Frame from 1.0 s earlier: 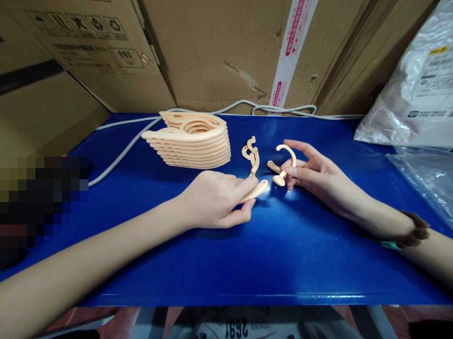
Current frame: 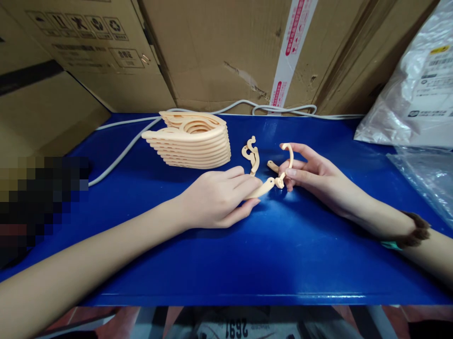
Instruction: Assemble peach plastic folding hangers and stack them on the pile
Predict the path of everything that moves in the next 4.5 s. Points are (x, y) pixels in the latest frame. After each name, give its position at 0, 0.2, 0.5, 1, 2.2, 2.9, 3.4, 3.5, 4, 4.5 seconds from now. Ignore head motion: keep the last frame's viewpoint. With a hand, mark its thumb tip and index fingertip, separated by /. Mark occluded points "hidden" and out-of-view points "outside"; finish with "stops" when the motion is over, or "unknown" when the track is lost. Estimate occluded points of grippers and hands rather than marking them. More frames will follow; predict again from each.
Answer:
peach plastic hanger hook: (290, 164) (289, 164) (289, 164) (290, 166) (294, 167) (296, 167) stops
left hand: (258, 198)/(257, 191) (259, 198)/(257, 192) (260, 198)/(258, 191) (263, 195)/(261, 185) (255, 190)/(257, 181) stops
right hand: (285, 171)/(279, 148) (285, 172)/(278, 148) (285, 171)/(278, 148) (287, 171)/(282, 153) (286, 174)/(289, 156) (287, 174)/(282, 152) (290, 173)/(281, 150) (291, 174)/(281, 150) (292, 173)/(282, 151) (289, 173)/(279, 154)

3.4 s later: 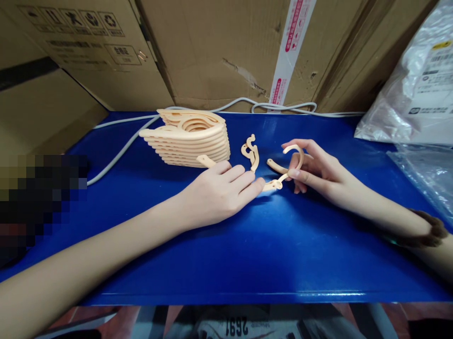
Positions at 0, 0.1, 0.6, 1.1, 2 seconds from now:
peach plastic hanger hook: (299, 165) (299, 165) (301, 166) (299, 167) (272, 155)
peach plastic hanger arm: (265, 187) (265, 188) (264, 189) (265, 189) (254, 191)
left hand: (255, 187)/(256, 182) (254, 187)/(256, 182) (255, 188)/(257, 181) (253, 187)/(258, 182) (262, 195)/(264, 183)
right hand: (290, 171)/(281, 148) (291, 172)/(281, 149) (292, 171)/(282, 149) (290, 171)/(279, 152) (291, 167)/(284, 160)

